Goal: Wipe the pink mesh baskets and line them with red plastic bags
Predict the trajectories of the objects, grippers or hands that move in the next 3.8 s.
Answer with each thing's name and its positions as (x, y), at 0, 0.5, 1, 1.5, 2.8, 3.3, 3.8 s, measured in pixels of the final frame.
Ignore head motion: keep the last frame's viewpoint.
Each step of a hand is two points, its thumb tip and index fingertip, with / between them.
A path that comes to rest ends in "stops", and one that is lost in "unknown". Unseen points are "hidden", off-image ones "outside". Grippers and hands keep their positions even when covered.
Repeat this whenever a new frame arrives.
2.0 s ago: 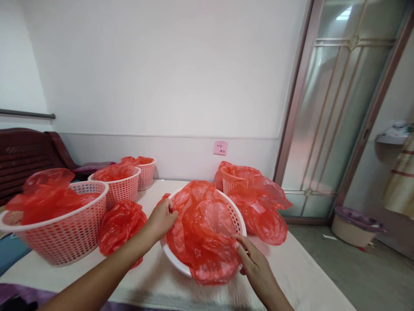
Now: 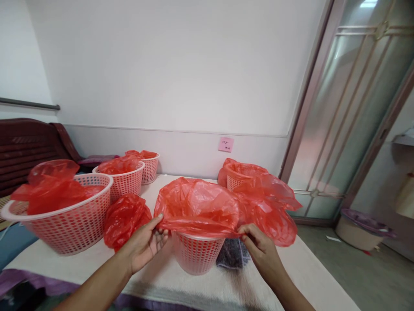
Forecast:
pink mesh basket: (198, 237) (198, 237) (199, 236) (203, 235) (183, 257) (181, 257) (192, 250)
red plastic bag: (198, 209) (199, 211) (200, 211) (204, 228) (184, 254) (182, 254) (192, 247)
left hand: (164, 217)/(163, 222) (170, 233)/(165, 231) (163, 213)/(166, 215) (176, 244)/(178, 247) (209, 189)/(201, 194) (182, 195)/(177, 195) (167, 196)/(164, 198)
right hand: (242, 232)/(240, 237) (241, 236)/(237, 240) (242, 221)/(241, 228) (242, 230)/(247, 233) (236, 259)/(230, 242) (235, 262)/(229, 242) (238, 247)/(233, 237)

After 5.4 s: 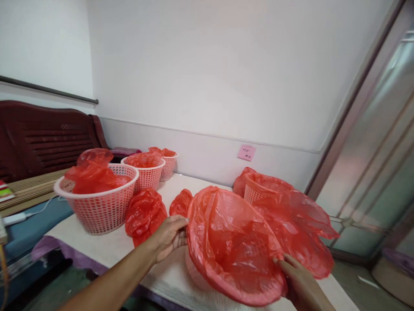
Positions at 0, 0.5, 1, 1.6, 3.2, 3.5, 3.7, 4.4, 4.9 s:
pink mesh basket: (228, 251) (243, 259) (237, 251) (241, 266) (220, 252) (217, 250) (215, 248) (222, 257) (222, 251)
red plastic bag: (234, 245) (244, 255) (238, 248) (241, 265) (220, 250) (217, 249) (215, 241) (225, 242) (230, 237)
left hand: (193, 219)/(187, 224) (203, 241)/(200, 249) (197, 240)/(199, 248) (193, 240)/(196, 244) (182, 220)/(182, 223) (183, 220)/(182, 222) (186, 218)/(186, 219) (186, 232)/(186, 231) (187, 229)/(187, 229)

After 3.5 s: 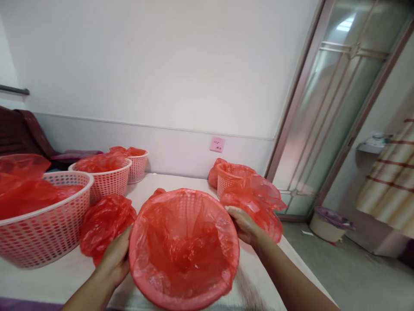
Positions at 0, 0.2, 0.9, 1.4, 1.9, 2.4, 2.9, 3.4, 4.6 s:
pink mesh basket: (184, 249) (182, 247) (191, 253) (189, 249) (186, 248) (187, 246) (190, 245) (192, 246) (184, 267)
red plastic bag: (184, 247) (182, 239) (194, 237) (196, 232) (191, 235) (191, 233) (191, 237) (197, 237) (184, 263)
left hand: (147, 225)/(145, 228) (150, 222)/(149, 224) (152, 237)/(152, 236) (149, 235)/(150, 235) (152, 256)/(155, 253) (153, 278)/(159, 266) (173, 297)/(183, 284) (155, 272)/(154, 285) (176, 219)/(173, 222)
right hand: (223, 208)/(223, 215) (219, 214)/(217, 220) (228, 217)/(227, 215) (228, 216)/(227, 215) (223, 216)/(223, 215) (224, 216)/(225, 214) (224, 217)/(224, 214) (224, 216)/(224, 214) (229, 238)/(226, 229)

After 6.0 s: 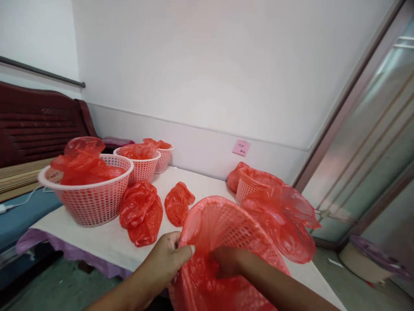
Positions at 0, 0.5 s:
pink mesh basket: (226, 261) (225, 230)
red plastic bag: (228, 257) (227, 228)
left hand: (198, 245)/(196, 249) (202, 226)/(201, 229)

